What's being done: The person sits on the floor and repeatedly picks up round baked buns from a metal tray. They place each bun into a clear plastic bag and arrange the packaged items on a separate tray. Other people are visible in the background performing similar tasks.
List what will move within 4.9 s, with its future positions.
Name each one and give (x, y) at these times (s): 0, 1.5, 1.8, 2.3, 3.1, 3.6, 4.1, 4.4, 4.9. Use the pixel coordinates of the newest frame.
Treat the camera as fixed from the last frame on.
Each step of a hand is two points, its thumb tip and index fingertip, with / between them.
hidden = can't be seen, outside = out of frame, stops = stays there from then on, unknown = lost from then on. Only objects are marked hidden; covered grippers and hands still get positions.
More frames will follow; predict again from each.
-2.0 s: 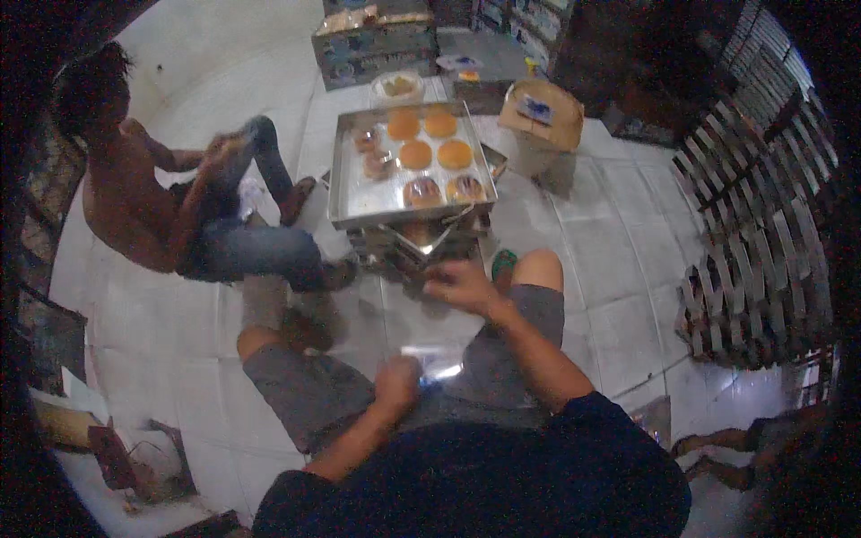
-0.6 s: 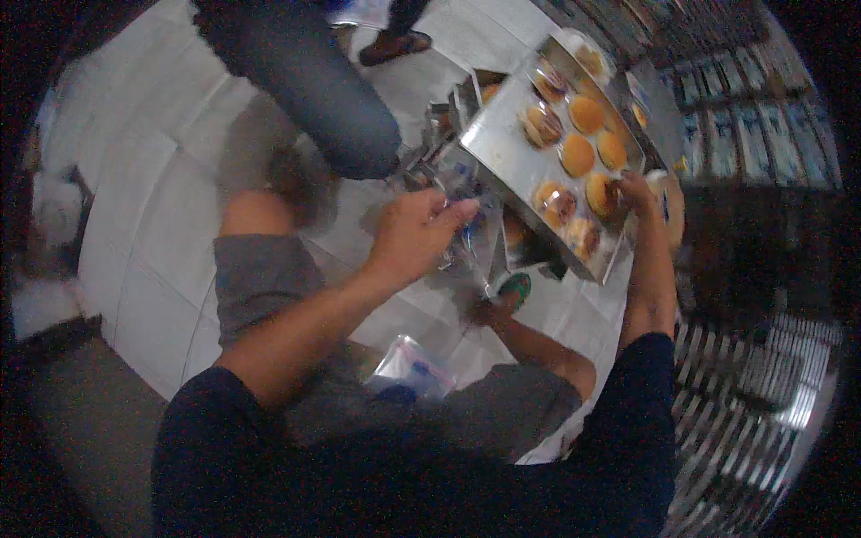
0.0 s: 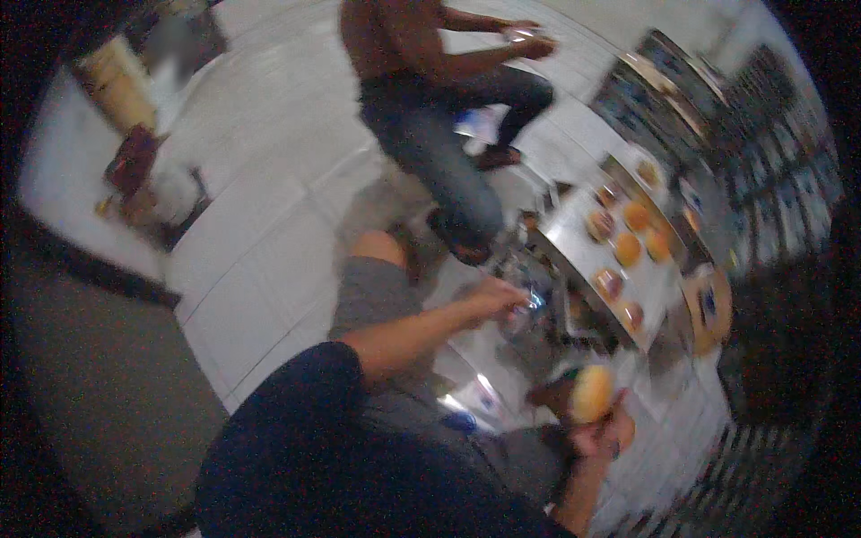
round golden bun: (591, 393) (528, 386) (525, 379) (559, 408) (559, 400) (561, 400) (554, 399) (542, 375) (548, 475)
clear printed plastic bag: (533, 301) (492, 388) (495, 369) (511, 381) (513, 399) (527, 409) (521, 395) (519, 384) (536, 475)
left hand: (525, 298)/(522, 305) (516, 399)/(529, 398) (505, 409)/(491, 411) (509, 353)/(518, 381) (549, 373)/(582, 401) (562, 371)/(595, 406) (554, 364)/(604, 408) (544, 347)/(573, 383) (567, 453)/(565, 478)
right hand: (627, 396)/(605, 380) (539, 405)/(552, 395) (537, 404)/(545, 404) (532, 431)/(540, 430) (493, 508)/(505, 503) (486, 491)/(493, 483) (504, 473)/(518, 467) (495, 458)/(510, 454) (548, 508)/(580, 490)

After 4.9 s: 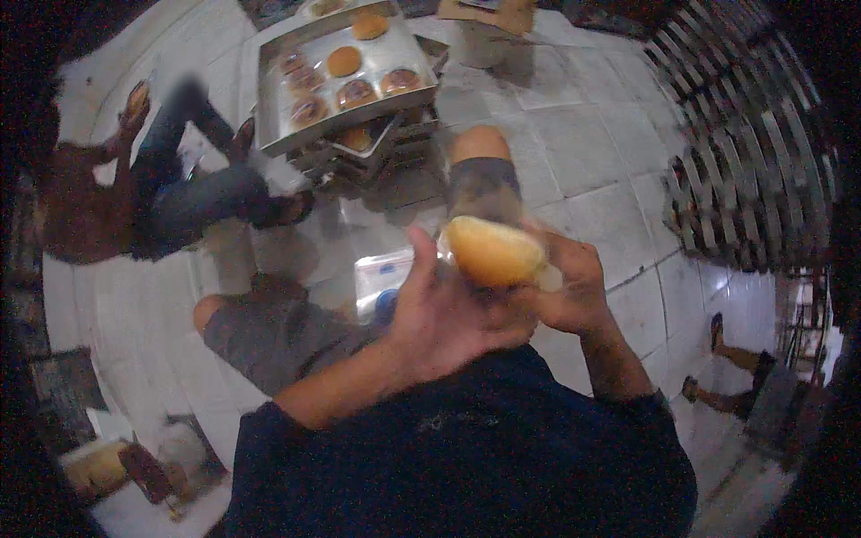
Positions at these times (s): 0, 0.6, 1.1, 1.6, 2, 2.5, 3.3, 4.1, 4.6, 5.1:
round golden bun: (495, 252) (468, 270) (482, 225) (474, 244) (392, 30) (385, 47) stops
round golden bun: (344, 61) (344, 61) (344, 61) (344, 61) (344, 61) (344, 61) (344, 61) (351, 135) (417, 164) (366, 216)
clear printed plastic bag: (500, 261) (469, 264) (478, 235) (472, 245) (390, 31) (385, 47) stops
clear printed plastic bag: hidden hidden hidden hidden hidden (385, 280) (335, 208) (310, 174) (373, 145) (355, 208)
left hand: (427, 230)/(491, 240) (454, 220)/(450, 227) (432, 243)/(426, 248) (445, 262)/(435, 257) (376, 290)/(374, 279) (381, 306)/(372, 307) (312, 179)/(321, 193) (297, 179)/(320, 171) (373, 185)/(368, 157) (337, 232)/(366, 212)
right hand: (507, 282)/(513, 232) (503, 224)/(500, 230) (524, 250)/(526, 253) (495, 246)/(501, 226) (394, 53)/(391, 25) (402, 291)/(399, 277) (330, 95)/(345, 93) (344, 139)/(351, 120) (418, 176)/(417, 161) (375, 248)/(360, 212)

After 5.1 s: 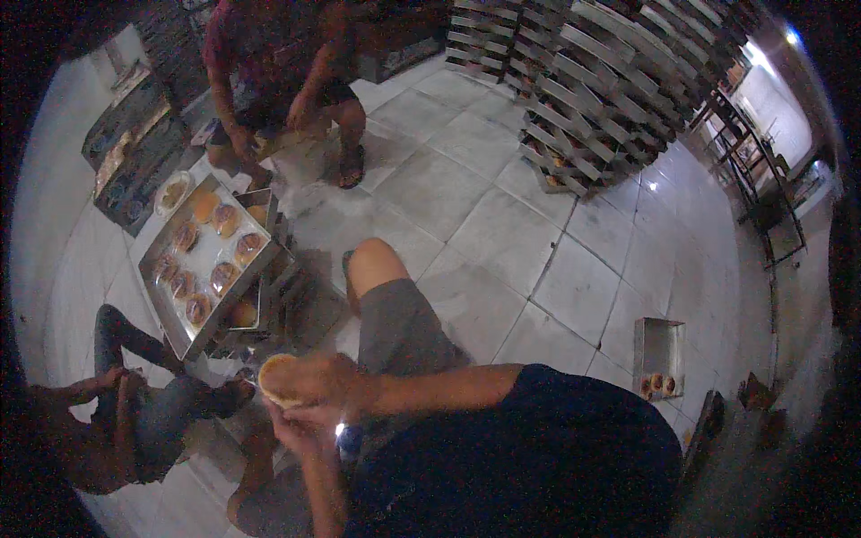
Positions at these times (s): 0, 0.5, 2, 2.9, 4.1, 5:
round golden bun: (226, 219) (226, 219) (226, 219) (226, 219) (226, 219) (424, 155)
round golden bun: (278, 378) (293, 403) (400, 373) (371, 331) (200, 255) (395, 179)
square metal baking tray: (204, 262) (204, 262) (204, 262) (204, 262) (204, 262) (376, 228)
clear printed plastic bag: (226, 219) (226, 219) (226, 219) (226, 219) (226, 219) (424, 155)
clear printed plastic bag: (266, 378) (319, 419) (406, 376) (369, 324) (200, 255) (395, 179)
left hand: (268, 400)/(280, 373) (302, 418)/(325, 423) (314, 383)/(358, 359) (323, 349)/(324, 350) (283, 380)/(283, 381) (279, 411)/(276, 407)
right hand: (294, 401)/(268, 381) (301, 392)/(294, 377) (413, 372)/(398, 341) (409, 310)/(414, 311) (222, 289)/(233, 299) (511, 267)/(494, 260)

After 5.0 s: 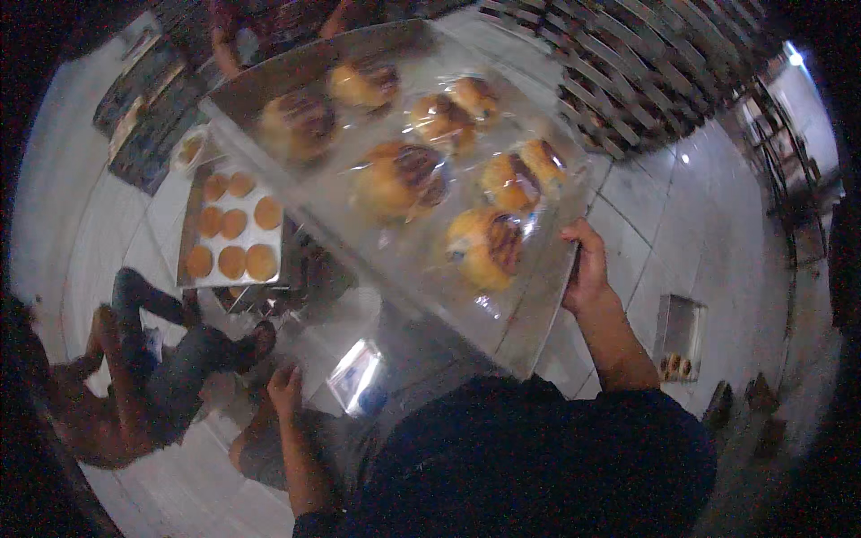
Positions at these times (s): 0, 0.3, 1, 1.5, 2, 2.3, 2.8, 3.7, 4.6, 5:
round golden bun: (474, 97) (597, 174) (548, 176) stops
round golden bun: (441, 121) (565, 171) (544, 184) stops
round golden bun: (261, 261) (261, 261) (261, 261) (261, 261) (261, 261) (261, 261) (261, 261) (264, 275) (298, 387) (305, 387)
square metal baking tray: (417, 175) (557, 178) (536, 187) stops
clear printed plastic bag: (474, 97) (597, 174) (548, 176) stops
clear printed plastic bag: (441, 121) (565, 171) (544, 184) stops
clear printed plastic bag: hidden hidden hidden hidden hidden hidden (299, 352) (255, 361) (259, 388) (299, 387)
left hand: (298, 370)/(295, 365) (318, 388)/(316, 383) (340, 425)/(328, 418) (350, 412)/(343, 399) (358, 407)/(350, 396) (366, 408)/(357, 407) (313, 387)/(321, 374) (244, 376)/(263, 363) (265, 421)/(275, 374) (278, 401)/(299, 365)
right hand: (563, 228)/(543, 218) (568, 230)/(556, 228) (483, 259)/(495, 254) (423, 235)/(429, 215) (437, 317)/(439, 299) (396, 287)/(383, 246) (321, 364)/(326, 363) (254, 277)/(261, 266) (336, 413)/(295, 379) (317, 392)/(297, 370)

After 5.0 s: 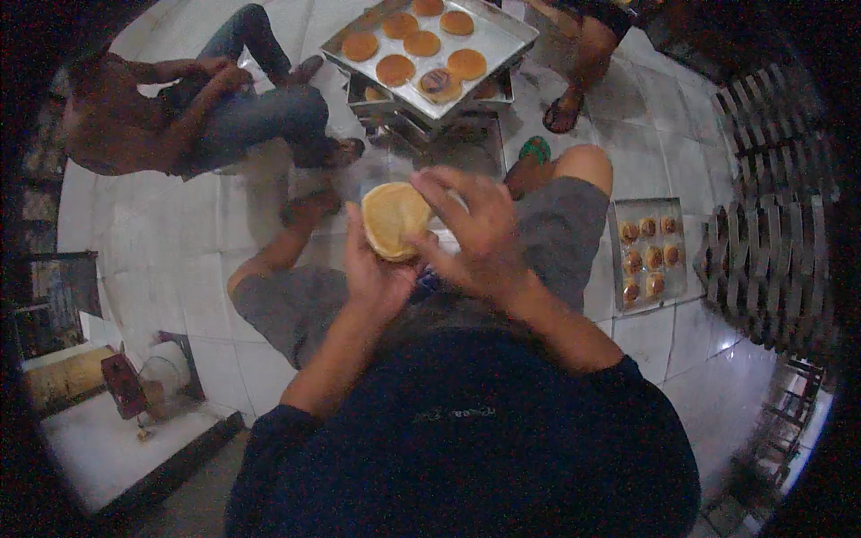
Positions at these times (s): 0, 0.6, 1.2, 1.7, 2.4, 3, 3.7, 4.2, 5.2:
round golden bun: (396, 221) (438, 192) (451, 212) (547, 278) (524, 298) (553, 283) (544, 280) (554, 274) (532, 265)
clear printed plastic bag: (393, 215) (431, 226) (453, 265) (575, 276) (556, 300) (578, 285) (563, 269) (572, 262) (540, 269)
left hand: (354, 210)/(403, 197) (385, 211)/(436, 225) (396, 179)/(454, 176) (493, 226)/(504, 232) (495, 243)/(490, 240) (498, 233)/(493, 238) (497, 233)/(494, 235) (489, 225)/(486, 227) (482, 269)/(477, 260)
right hand: (414, 235)/(415, 201) (444, 219)/(446, 211) (433, 307)/(441, 289) (562, 268)/(565, 249) (553, 269)/(551, 268) (577, 245)/(577, 224) (540, 251)/(540, 251) (567, 244)/(561, 253) (562, 274)/(565, 268)

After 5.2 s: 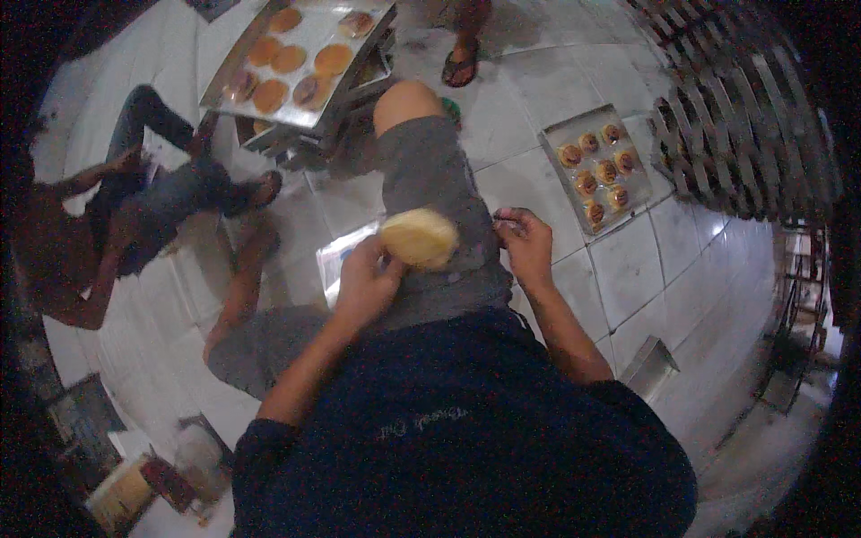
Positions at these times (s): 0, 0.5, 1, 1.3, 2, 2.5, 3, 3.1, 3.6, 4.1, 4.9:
round golden bun: (418, 238) (676, 171) (602, 136) stops
round golden bun: (334, 59) (334, 59) (334, 59) (334, 59) (349, 59) (305, 140) (327, 180) (326, 163) (301, 244) (328, 235) (302, 245)
clear printed plastic bag: (421, 241) (676, 171) (602, 136) stops
clear printed plastic bag: hidden hidden hidden (334, 255) (265, 235) (260, 218) (262, 177) (278, 172) (302, 240) (333, 259) (314, 271)
left hand: (400, 256)/(394, 248) (321, 262)/(315, 259) (319, 291)/(315, 286) (349, 314)/(340, 307) (264, 235)/(278, 245) (239, 234)/(263, 223) (296, 206)/(288, 179) (299, 218)/(274, 184) (272, 254)/(306, 224) (279, 274)/(334, 256) (237, 252)/(293, 204)
right hand: (491, 226)/(494, 218) (636, 175)/(665, 159) (381, 212)/(378, 185) (341, 263)/(339, 255) (333, 53)/(349, 48) (291, 138)/(302, 124) (337, 179)/(334, 162) (335, 197)/(331, 166) (312, 248)/(297, 216) (340, 229)/(342, 218) (341, 340)/(337, 320)

